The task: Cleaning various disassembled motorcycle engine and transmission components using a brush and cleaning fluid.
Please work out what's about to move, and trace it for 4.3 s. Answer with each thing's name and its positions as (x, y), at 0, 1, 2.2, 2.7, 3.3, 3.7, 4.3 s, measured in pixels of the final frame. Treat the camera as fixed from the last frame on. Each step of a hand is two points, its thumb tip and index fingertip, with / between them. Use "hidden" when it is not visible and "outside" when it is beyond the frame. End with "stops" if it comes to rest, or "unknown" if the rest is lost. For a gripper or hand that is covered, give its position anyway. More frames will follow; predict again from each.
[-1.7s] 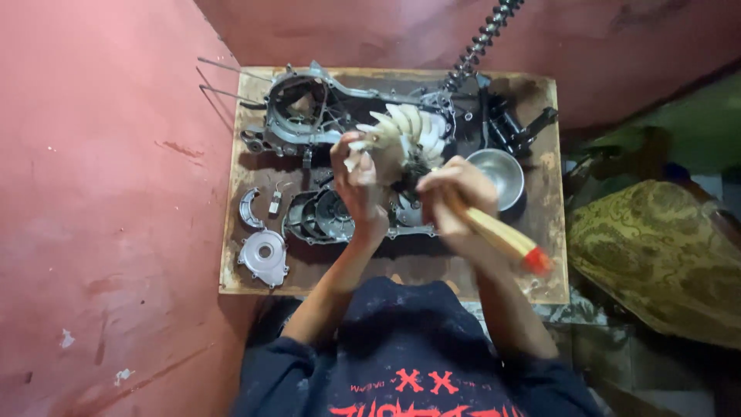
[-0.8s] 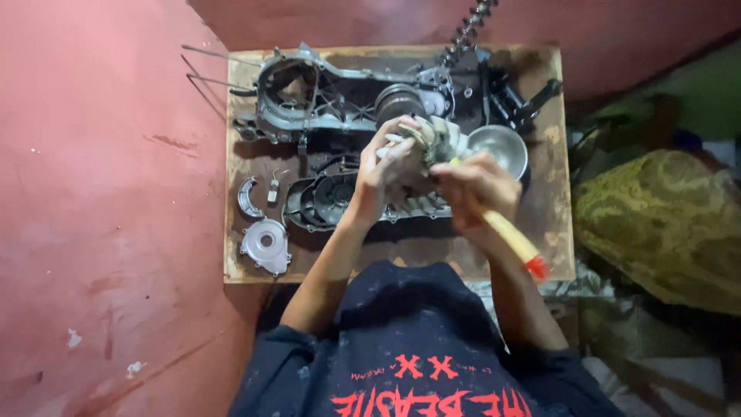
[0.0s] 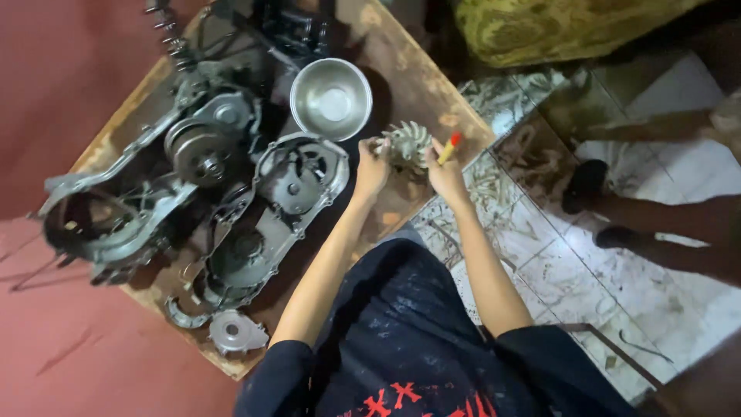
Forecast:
paintbrush with red-tipped wooden handle: (442, 158) (296, 234) (210, 309) (200, 283) (252, 255) (244, 227) (257, 203)
finned variator fan wheel: (408, 147) (408, 127) stops
small ribbed aluminium gearbox cover: (236, 332) (236, 332) (190, 338) (166, 250) (193, 228) (225, 229) (261, 195)
left hand: (388, 142)/(379, 142) (271, 244)/(282, 238) (196, 337)/(182, 358) (113, 296)/(154, 227) (133, 267)/(204, 202) (149, 261)/(229, 202) (220, 242)/(247, 205)
right hand: (428, 149)/(433, 139) (285, 248)/(279, 245) (205, 332)/(208, 316) (160, 287)/(171, 294) (207, 245)/(193, 229) (191, 238)/(183, 230) (222, 270)/(204, 241)

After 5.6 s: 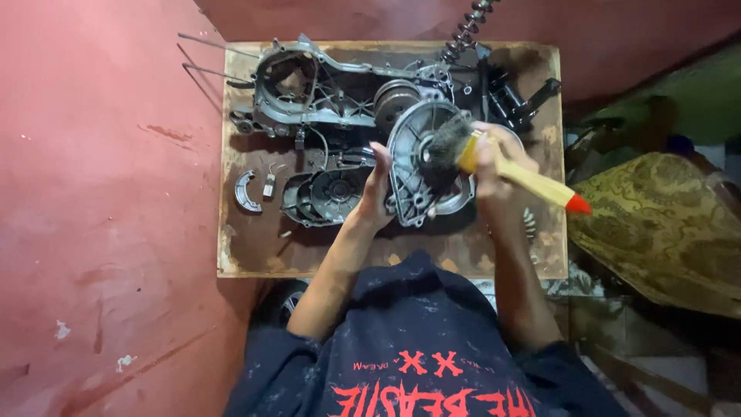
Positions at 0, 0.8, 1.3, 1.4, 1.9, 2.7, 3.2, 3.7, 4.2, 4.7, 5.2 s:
paintbrush with red-tipped wooden handle: (505, 169) (501, 179) (483, 167) (457, 181) (432, 171) (423, 198) (428, 196) (434, 182) (402, 203) (315, 220) (271, 234)
small ribbed aluminium gearbox cover: (426, 160) (414, 146) (403, 151) (397, 142) (385, 163) (389, 179) (398, 175) (400, 184) (374, 186) (258, 236) (234, 259)
left hand: (373, 146)/(424, 145) (347, 144)/(411, 130) (344, 138)/(400, 127) (344, 133)/(399, 127) (357, 156)/(384, 160) (366, 172)/(384, 173) (376, 167)/(389, 174) (381, 164)/(399, 178) (354, 174)/(371, 188) (247, 242)/(250, 241) (227, 268)/(231, 272)
right hand: (470, 158)/(460, 157) (481, 157)/(477, 143) (457, 150)/(451, 139) (435, 160)/(433, 143) (411, 167)/(412, 152) (410, 185)/(407, 176) (413, 181)/(410, 170) (418, 166)/(415, 157) (387, 189)/(382, 179) (292, 224)/(292, 213) (252, 234)/(261, 234)

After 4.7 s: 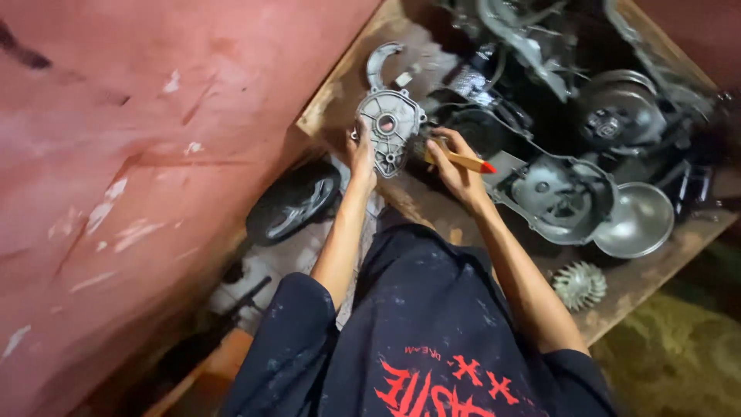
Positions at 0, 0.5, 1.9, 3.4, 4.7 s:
paintbrush with red-tipped wooden handle: (452, 159) (399, 135) (574, 222) (582, 207) (592, 215)
small ribbed aluminium gearbox cover: (388, 129) (334, 122) (396, 135) stops
left hand: (362, 119)/(359, 117) (316, 121)/(312, 125) (513, 205)/(561, 154) (509, 198)/(560, 148) (508, 200)/(558, 150)
right hand: (430, 145)/(434, 133) (384, 122)/(388, 127) (578, 212)/(576, 217) (579, 196)/(577, 201) (586, 202)/(585, 208)

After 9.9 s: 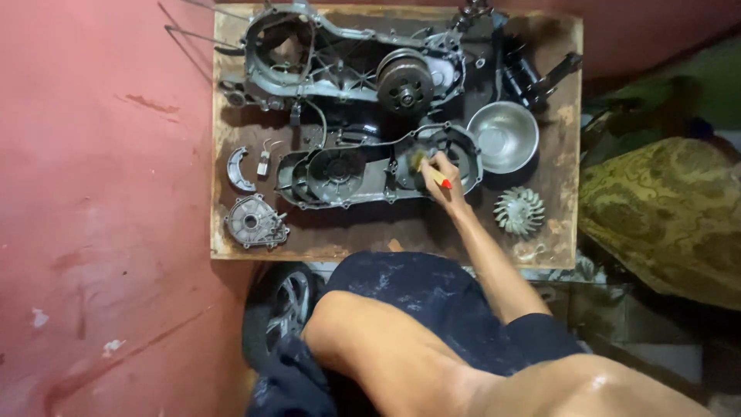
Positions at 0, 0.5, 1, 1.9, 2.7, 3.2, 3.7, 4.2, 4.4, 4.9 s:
paintbrush with red-tipped wooden handle: (432, 173) (436, 180) (448, 178) (424, 194) (437, 192) (463, 191) (473, 195) (457, 179) (447, 177) (428, 179)
long metal CVT cover: (377, 173) (377, 173) (377, 173) (381, 181) (382, 185) stops
right hand: (431, 159)/(435, 165) (434, 161)/(440, 168) (441, 165)/(446, 171) (426, 180)/(430, 180) (440, 180)/(444, 184) (460, 179)/(461, 184) (472, 184)/(473, 186) (453, 170)/(454, 173) (427, 180)/(430, 182) (410, 180)/(415, 179)

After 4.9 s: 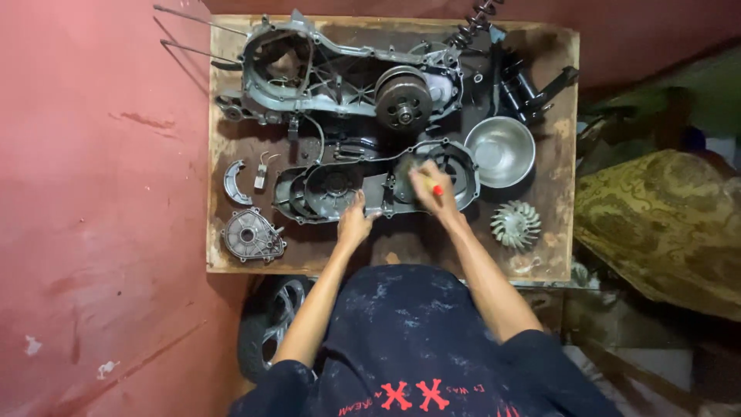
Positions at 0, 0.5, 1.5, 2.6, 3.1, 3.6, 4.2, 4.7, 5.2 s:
paintbrush with red-tipped wooden handle: (424, 178) (426, 197) (436, 186) (393, 196) (376, 210) (397, 212) (434, 199) (432, 203) (436, 186)
right hand: (406, 179)/(410, 178) (417, 191)/(420, 189) (440, 172)/(443, 176) (394, 184)/(399, 181) (377, 203)/(379, 200) (394, 204)/(397, 203) (419, 199)/(421, 199) (431, 190)/(432, 188) (436, 179)/(439, 180)

